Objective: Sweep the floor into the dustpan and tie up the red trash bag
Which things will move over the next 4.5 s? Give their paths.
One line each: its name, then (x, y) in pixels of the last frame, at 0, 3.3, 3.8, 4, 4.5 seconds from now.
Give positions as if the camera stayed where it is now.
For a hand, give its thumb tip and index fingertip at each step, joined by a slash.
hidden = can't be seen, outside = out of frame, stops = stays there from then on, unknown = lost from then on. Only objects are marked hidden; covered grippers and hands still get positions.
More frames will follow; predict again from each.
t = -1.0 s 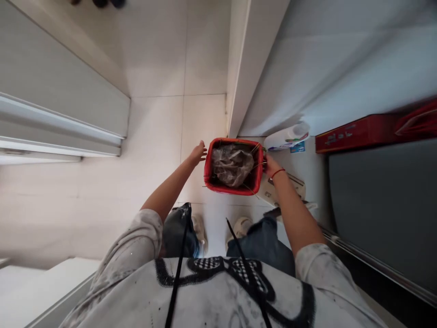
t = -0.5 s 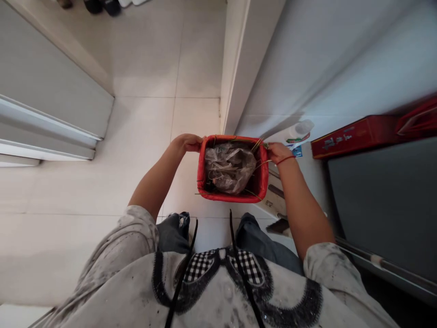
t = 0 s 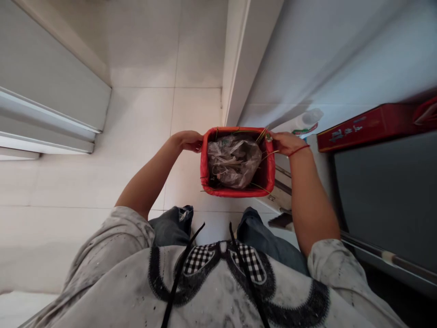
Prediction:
red trash bag: (237, 162) (232, 152) (233, 166) stops
left hand: (210, 144)/(206, 143) (199, 174)/(191, 169) (180, 167)/(176, 176) (197, 185)/(188, 187) (203, 156)/(200, 151)
right hand: (264, 135)/(265, 138) (259, 171)/(267, 177) (293, 165)/(287, 180) (269, 175)/(276, 192) (274, 153)/(277, 160)

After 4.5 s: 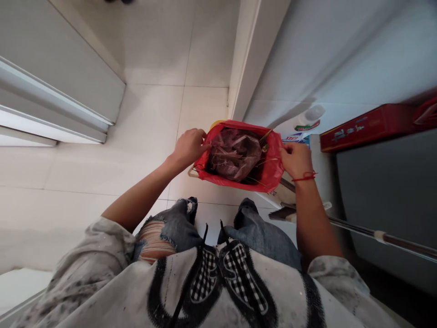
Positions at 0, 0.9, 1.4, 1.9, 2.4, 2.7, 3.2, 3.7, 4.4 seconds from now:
red trash bag: (239, 156) (240, 155) (238, 157) (237, 155) (225, 158) (224, 168) (219, 160) (222, 162) (215, 119)
yellow-rimmed trash bin: (238, 155) (238, 155) (238, 155) (238, 155) (221, 168) stops
left hand: (210, 144)/(207, 140) (203, 169)/(195, 173) (201, 155)/(196, 163) (196, 154)/(194, 161) (181, 146)/(184, 144) (234, 167)/(230, 155) (202, 135)/(202, 136) (171, 139)/(164, 148) (246, 308)/(300, 236)
right hand: (277, 145)/(279, 152) (270, 136)/(275, 140) (274, 136)/(281, 136) (289, 123)/(292, 126) (292, 125)/(296, 128) (223, 149)/(219, 159) (256, 143)/(260, 144) (274, 173)/(286, 186) (228, 169)/(271, 171)

